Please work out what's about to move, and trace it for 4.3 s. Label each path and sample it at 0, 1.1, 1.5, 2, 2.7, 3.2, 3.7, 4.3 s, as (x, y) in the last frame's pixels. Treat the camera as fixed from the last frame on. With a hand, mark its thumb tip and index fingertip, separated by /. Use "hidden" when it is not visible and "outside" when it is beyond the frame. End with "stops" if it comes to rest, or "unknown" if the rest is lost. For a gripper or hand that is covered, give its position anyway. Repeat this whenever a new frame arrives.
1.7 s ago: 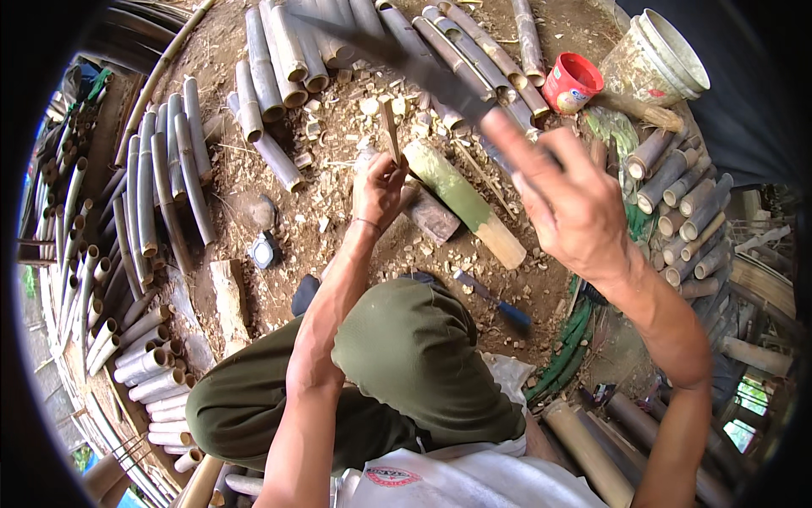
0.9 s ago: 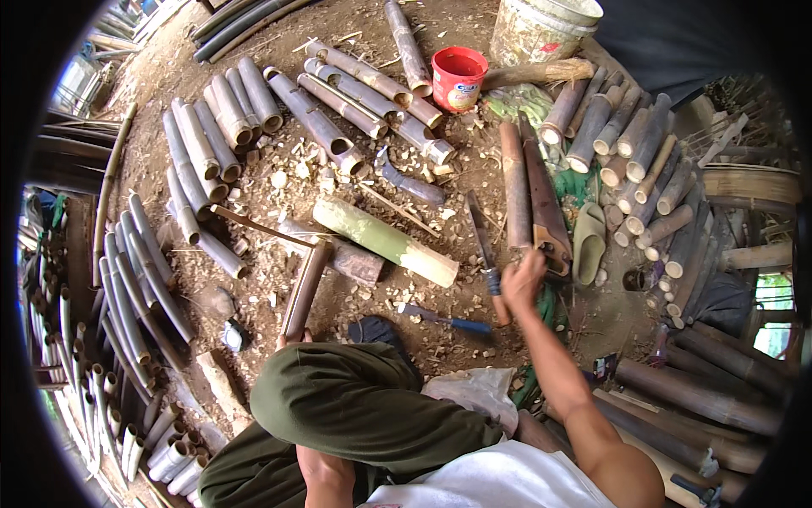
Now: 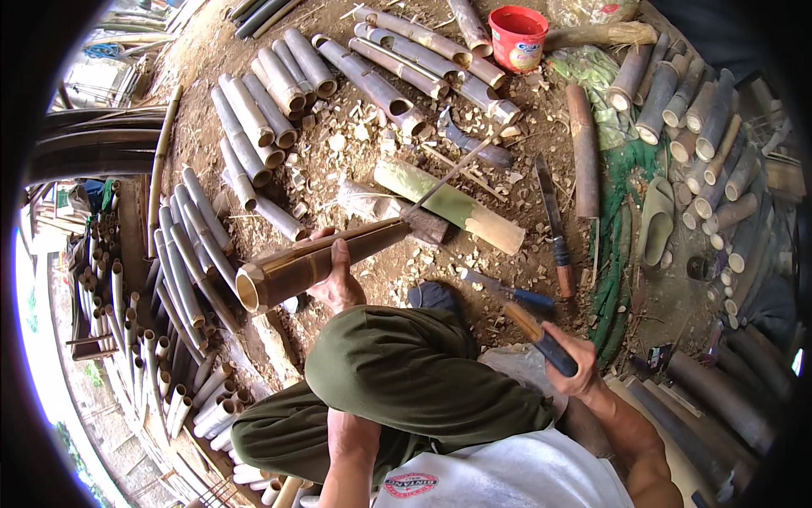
machete with orange and black handle: (556, 229) (556, 229) (556, 229) (556, 229) (556, 229) (556, 229) (566, 226) (464, 255)
hand saw with wooden handle: (510, 309) (434, 245) (408, 219) (611, 203) (587, 227) stops
brown slotted bamboo tube: (324, 260) (319, 270) (320, 265) (282, 243) (334, 278) (346, 264) stops
thin bamboo strip: (447, 178) (443, 164) (441, 191) (453, 206) (466, 221) (501, 277) (352, 220) (360, 242)
left hand: (338, 241)/(311, 233) (342, 245)/(306, 244) (346, 239)/(304, 241) (270, 220)/(255, 214) (386, 248)/(366, 216) (464, 257)/(477, 243) (352, 215)/(354, 213) (362, 234)/(363, 232)
right hand: (553, 357)/(552, 320) (495, 325)/(488, 286) (462, 284)/(455, 247) (615, 283)/(632, 262) (493, 241)/(495, 228) (498, 262)/(488, 280) (556, 256)/(574, 234) (485, 290)/(497, 276)

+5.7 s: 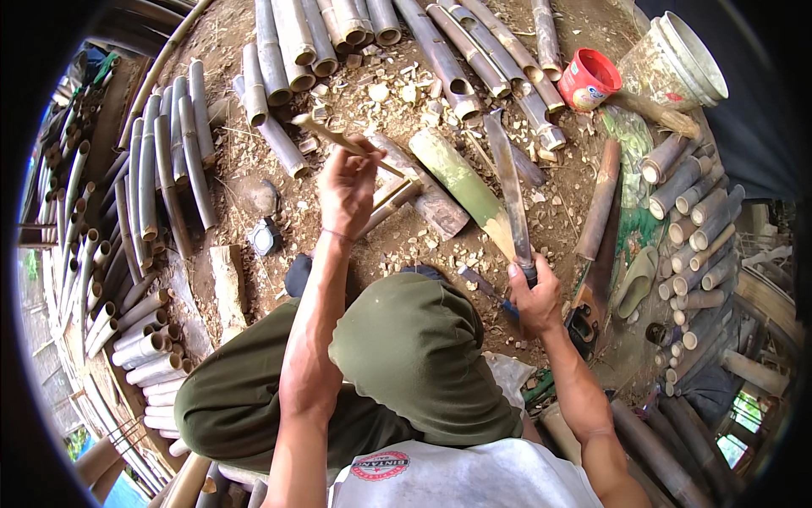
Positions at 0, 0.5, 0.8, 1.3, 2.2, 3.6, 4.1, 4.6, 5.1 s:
machete with orange and black handle: (516, 216) (538, 201) (462, 154) (452, 186) (560, 207) (569, 250) stops
hand saw with wooden handle: (599, 273) (599, 273) (599, 273) (599, 273) (599, 273) (494, 288) (481, 276) stops
brown slotted bamboo tube: (378, 213) (378, 213) (378, 213) (378, 213) (363, 212) (347, 209) (348, 213) (344, 214) (347, 208)
thin bamboo strip: (349, 144) (403, 160) (374, 168) (372, 169) (368, 170) (474, 166) (476, 167) stops
left hand: (378, 158)/(372, 150) (420, 173)/(423, 170) (406, 177)/(410, 175) (415, 185)/(416, 170) (352, 209)/(352, 205) (369, 186)/(353, 173) (373, 191)/(352, 179) (382, 190)/(341, 175) (382, 185)/(358, 172)
right hand: (512, 267)/(517, 261) (531, 264)/(550, 216) (530, 253)/(509, 204) (515, 250)/(484, 216) (548, 256)/(565, 226) (534, 380)/(540, 349) (514, 364)/(522, 328) stops

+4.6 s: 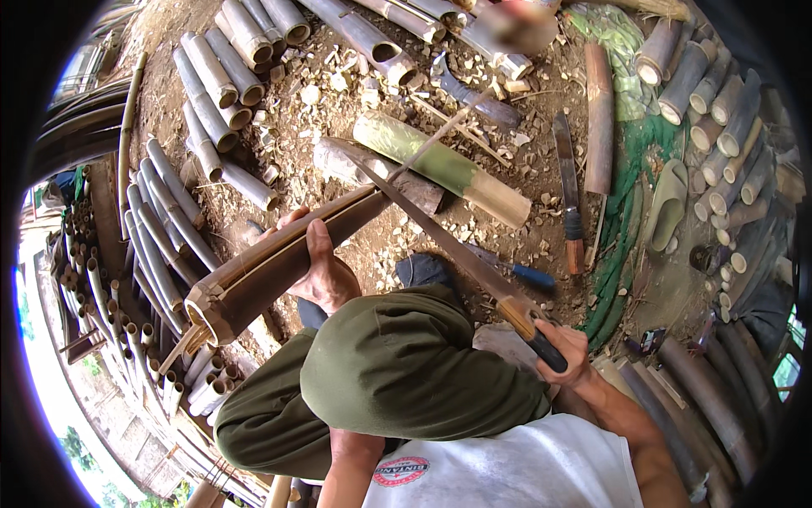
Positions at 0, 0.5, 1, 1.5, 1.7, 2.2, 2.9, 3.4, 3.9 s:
hand saw with wooden handle: (463, 258) (464, 256) (488, 228) (625, 207) (617, 189) stops
brown slotted bamboo tube: (285, 263) (285, 257) (292, 245) (317, 229) (335, 223) (341, 261) (410, 156) (360, 11) (347, 12)
thin bamboo strip: (438, 135) (440, 132) (417, 121) stops
long gray-brown bamboo tube: (237, 177) (237, 177) (237, 177) (237, 177) (237, 177) (237, 177) (237, 177) (230, 179) (236, 225)
short gray bamboo tube: (202, 141) (202, 141) (202, 141) (202, 141) (202, 141) (202, 141) (202, 141) (202, 141) (163, 175)
left hand: (314, 221)/(275, 221) (310, 218)/(287, 212) (299, 218)/(273, 215) (239, 213)/(260, 202) (275, 196)/(286, 188) (252, 213)/(260, 208) (276, 233)/(272, 236) (257, 187)/(269, 185) (256, 229)/(247, 228)
right hand: (531, 342)/(529, 308) (528, 342)/(527, 306) (528, 295)/(541, 261) (581, 290)/(605, 268) (543, 278)/(568, 235) (473, 317)/(463, 259) (505, 263)/(518, 208) (411, 54)/(429, 21) (431, 194)/(436, 155)

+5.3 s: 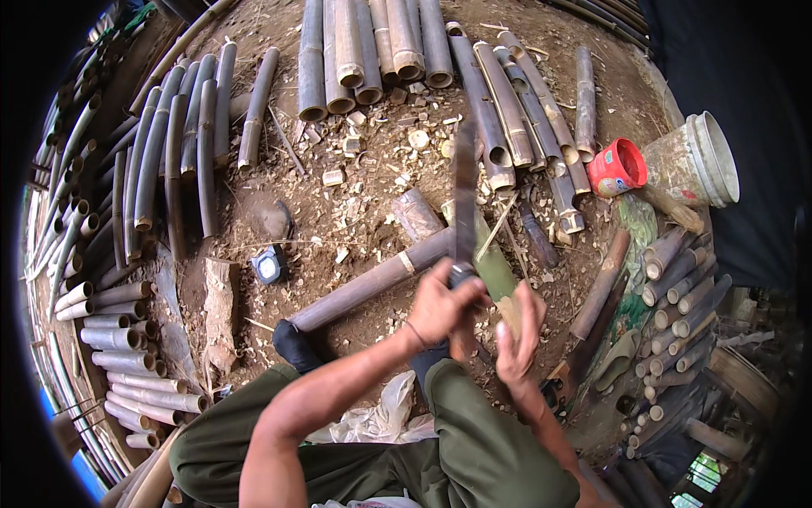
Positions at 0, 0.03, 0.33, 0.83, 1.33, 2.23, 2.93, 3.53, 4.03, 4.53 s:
machete with orange and black handle: (464, 229) (441, 216) (346, 237) (355, 288) (351, 291) (348, 287) (355, 278) (369, 270) (307, 220) (326, 234)
green bamboo mallet: (495, 267) (495, 267) (500, 260) (593, 262) (518, 263) (568, 220) (473, 284) (583, 262) (621, 147) (364, 190)
long gray-brown bamboo tube: (374, 281) (374, 281) (374, 281) (374, 281) (374, 281) (374, 281) (374, 281) (374, 281) (382, 131) (352, 135)
left hand: (480, 287)/(475, 271) (461, 272)/(456, 258) (336, 265)/(317, 267) (331, 298)/(307, 307) (329, 301)/(305, 310) (330, 295)/(304, 303) (335, 293)/(306, 298) (346, 288)/(318, 290) (298, 274)/(280, 298) (320, 286)/(313, 299)
right hand: (493, 320)/(522, 285) (497, 308)/(530, 274) (502, 300)/(528, 269) (568, 352)/(565, 294) (507, 347)/(512, 296) (527, 289)/(548, 249) (483, 333)/(514, 282) (527, 316)/(560, 276) (601, 318)/(644, 147) (400, 259)/(389, 149)

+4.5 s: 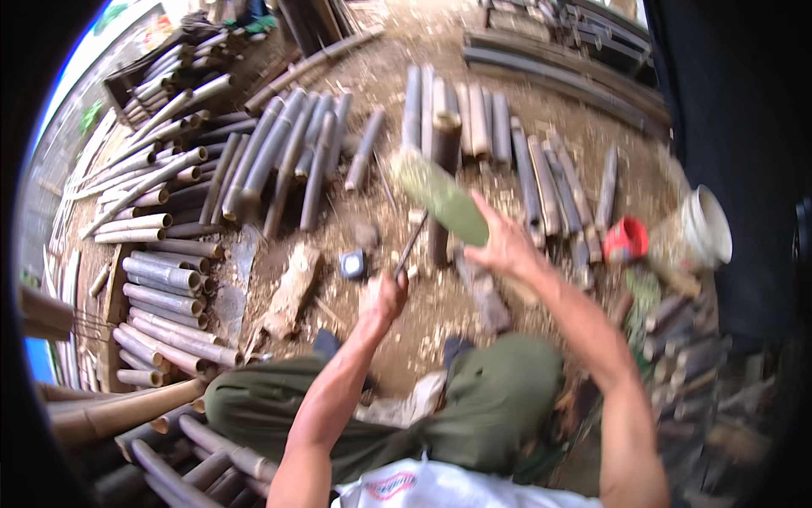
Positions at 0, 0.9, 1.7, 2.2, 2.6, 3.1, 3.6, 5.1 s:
machete with orange and black handle: (410, 245) (414, 257) (415, 262) (405, 269) (414, 291) (370, 320) (377, 296) (448, 295)
green bamboo mallet: (454, 210) (457, 154) (467, 219) (479, 235) (496, 283) (482, 287) (475, 289) (573, 338)
long gray-brown bamboo tube: (443, 184) (437, 208) (461, 188) (466, 197) (461, 286) (452, 292) (445, 280) (460, 286)
left hand: (404, 271)/(391, 284) (408, 284)/(396, 300) (402, 280)/(387, 298) (394, 279)/(374, 298) (403, 283)/(398, 279) (366, 324)/(347, 325) (373, 300)/(345, 301) (441, 308)/(429, 294)
right hand: (470, 247)/(476, 186) (449, 224)/(465, 170) (472, 265)/(496, 217) (479, 289)/(511, 243) (491, 311)/(509, 283) (476, 320)/(496, 290) (479, 320)/(495, 284) (545, 377)/(563, 361)

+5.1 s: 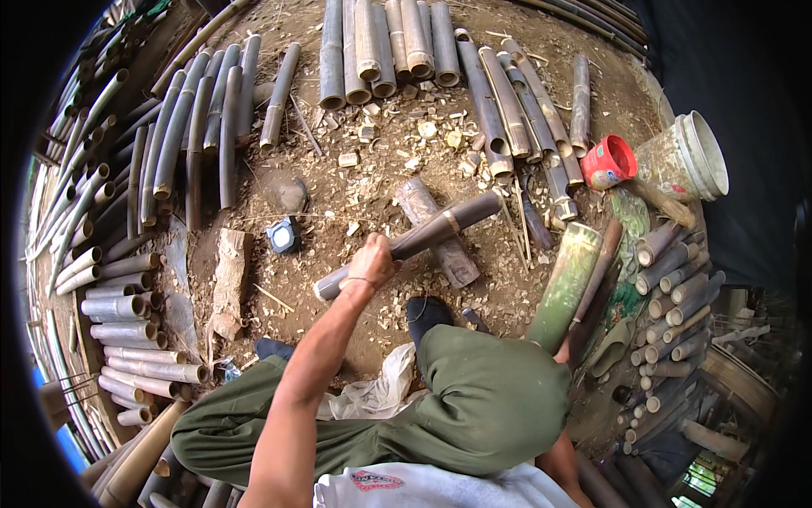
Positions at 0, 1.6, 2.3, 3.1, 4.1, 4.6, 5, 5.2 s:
machete with orange and black handle: (403, 246) (369, 270) (358, 273) (364, 250) (341, 197) (357, 209) (348, 216) (349, 212)
green bamboo mallet: (562, 292) (506, 289) (493, 234) (468, 226) outside (357, 55) (392, 174) (461, 204)
long gray-brown bamboo tube: (412, 241) (378, 261) (378, 261) (378, 261) (352, 115) (372, 133) (341, 96) (329, 111)
left hand: (397, 264)/(380, 249) (353, 287)/(332, 295) (352, 282)/(325, 294) (357, 254)/(320, 272) (341, 228)/(331, 255) (354, 241)/(343, 260) (349, 242)/(341, 266) (359, 234)/(356, 266)
right hand: (532, 344)/(551, 317) (492, 337)/(523, 304) (487, 283)/(518, 244) (471, 282)/(498, 227) (334, 19)/outside (386, 131)/(401, 47) (417, 231)/(433, 175) (469, 251)/(490, 205)

